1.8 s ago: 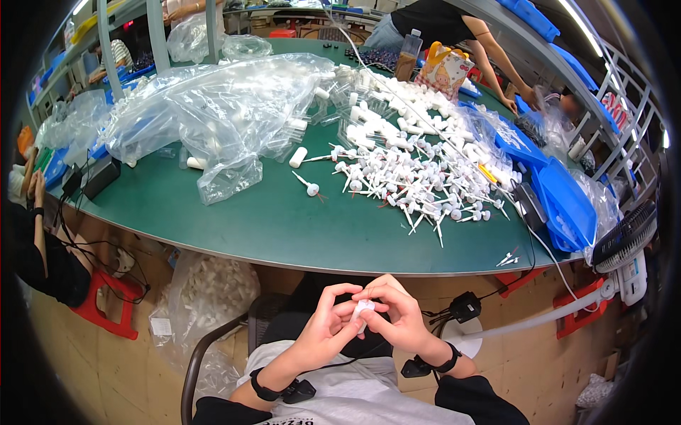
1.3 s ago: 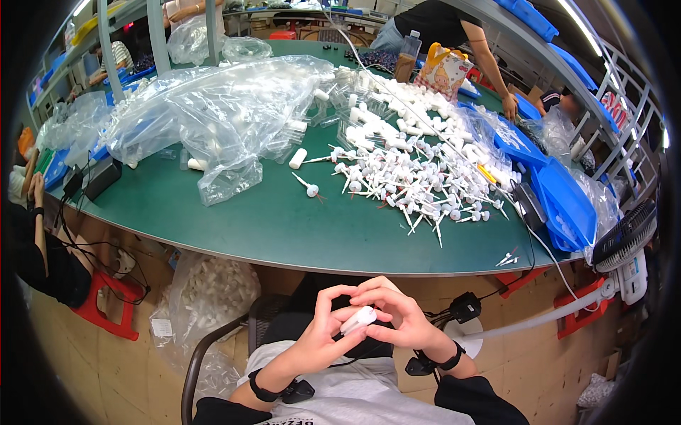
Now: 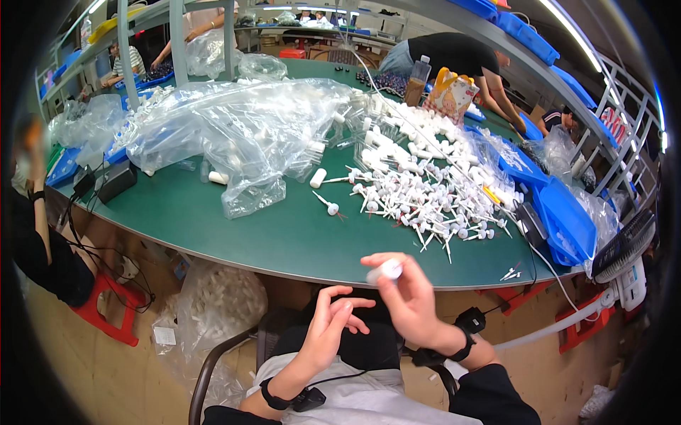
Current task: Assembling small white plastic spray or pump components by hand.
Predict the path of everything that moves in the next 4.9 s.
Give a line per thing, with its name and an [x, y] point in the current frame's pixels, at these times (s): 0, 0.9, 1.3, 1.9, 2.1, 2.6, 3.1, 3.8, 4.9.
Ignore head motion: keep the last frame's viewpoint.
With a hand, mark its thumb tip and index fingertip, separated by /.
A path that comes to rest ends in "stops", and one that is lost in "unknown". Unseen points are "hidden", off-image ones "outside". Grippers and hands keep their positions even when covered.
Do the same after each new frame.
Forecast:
white cylindrical pump assembly with red wires: [387, 271] [342, 160] [348, 154] [361, 322] [359, 342] [390, 324] [380, 324] [366, 334] [361, 340]
left hand: [348, 304]/[351, 293] [348, 320]/[355, 317] [356, 323]/[362, 320] [330, 306]/[342, 294] [333, 304]/[346, 306] [360, 324]/[362, 322] [369, 336]/[370, 318] [367, 345]/[355, 333] [365, 351]/[354, 338]
right hand: [376, 279]/[373, 263] [338, 168]/[346, 163] [346, 166]/[354, 161] [364, 336]/[346, 314] [358, 352]/[342, 336] [384, 333]/[381, 316] [377, 335]/[375, 315] [364, 342]/[361, 327] [357, 350]/[357, 336]

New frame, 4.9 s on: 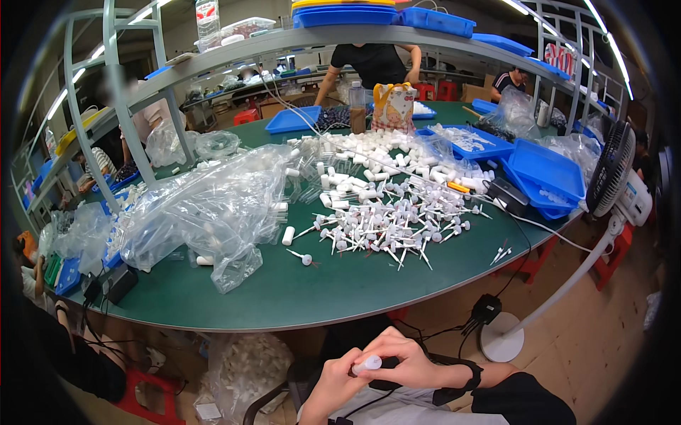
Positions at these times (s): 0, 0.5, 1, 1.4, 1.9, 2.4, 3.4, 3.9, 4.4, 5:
white cylindrical pump assembly with red wires: [368, 364] [368, 363] [371, 353] [365, 346] [368, 347] [363, 356] [354, 333] stops
left hand: [377, 373]/[364, 364] [379, 369]/[374, 356] [368, 363]/[374, 352] [363, 355]/[374, 345] [365, 351]/[379, 346] [357, 344]/[374, 341] [359, 329]/[360, 346] [357, 336]/[357, 351] [359, 332]/[367, 340] [364, 330]/[368, 342]
right hand: [365, 375]/[361, 362] [368, 373]/[363, 359] [372, 361]/[366, 345] [379, 346]/[372, 335] [376, 347]/[373, 337] [372, 352]/[364, 343] [350, 349]/[345, 345] [335, 344]/[332, 350] [339, 342]/[336, 342] [346, 350]/[341, 334]

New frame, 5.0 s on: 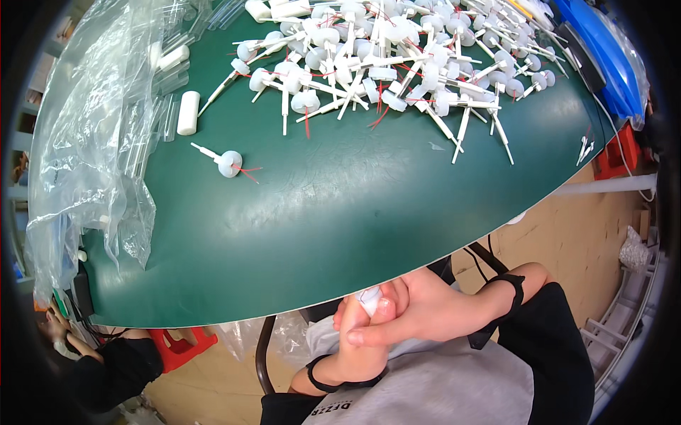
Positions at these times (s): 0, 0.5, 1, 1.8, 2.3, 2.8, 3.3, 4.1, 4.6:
white cylindrical pump assembly with red wires: [369, 301] [368, 304] [373, 300] [340, 297] hidden hidden hidden hidden hidden
left hand: [385, 299]/[390, 301] [369, 319]/[385, 292] [348, 307]/[386, 293] [298, 282]/[344, 306] [217, 273]/[220, 260] [222, 287]/[222, 275] [241, 260]/[246, 253] outside/[159, 423] outside
right hand: [357, 336]/[342, 294] [356, 347]/[342, 293] [353, 333]/[345, 289] [368, 334]/[351, 290] [374, 334]/[361, 295] [374, 336]/[360, 305] [374, 344]/[358, 318] unknown

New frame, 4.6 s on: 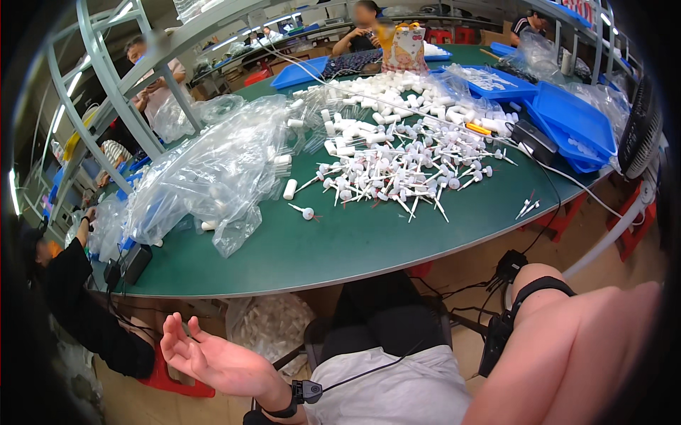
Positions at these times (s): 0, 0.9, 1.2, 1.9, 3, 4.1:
left hand: [188, 350]/[165, 330] [208, 324]/[188, 309] [208, 319]/[190, 304] [244, 312]/[222, 296] [250, 313]/[222, 298] [268, 308]/[240, 292]
right hand: [524, 359]/[527, 316] [568, 404]/[570, 396] [550, 380]/[548, 367] [539, 390]/[535, 385] [565, 401]/[558, 402] [576, 403]/[566, 410]

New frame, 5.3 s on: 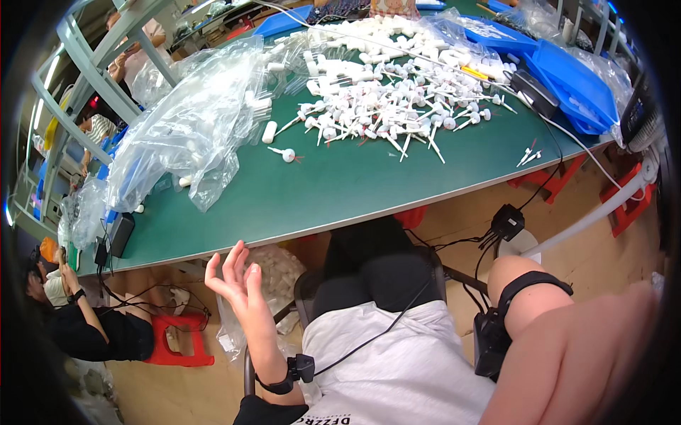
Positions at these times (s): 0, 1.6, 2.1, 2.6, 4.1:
white stem with round head and red wires: hidden hidden hidden [444, 132] [379, 268]
left hand: [252, 267]/[218, 251] [260, 272]/[223, 256] [254, 268]/[226, 249] [281, 209]/[278, 201] [355, 269]/[370, 238]

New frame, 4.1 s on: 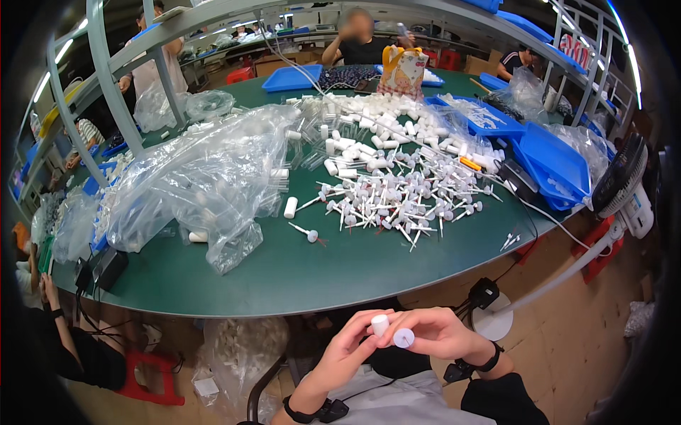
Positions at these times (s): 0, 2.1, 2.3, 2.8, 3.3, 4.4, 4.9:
white cylindrical sleeve: [380, 324] [396, 349] [397, 350] [401, 336] [297, 196] [306, 168] [383, 373]
white stem with round head and red wires: [403, 338] [399, 337] [401, 338] [406, 332] [298, 191] [303, 163] [382, 372]
left hand: [379, 338]/[388, 314] [394, 349]/[389, 329] [393, 348]/[385, 341] [393, 346]/[389, 337] [351, 337]/[349, 323] [328, 335]/[338, 322] [352, 345]/[360, 329]
right hand: [404, 345]/[392, 337] [406, 341]/[396, 330] [408, 341]/[398, 331] [400, 341]/[390, 325] [293, 205]/[302, 204] [296, 175]/[308, 176] [388, 383]/[366, 366]

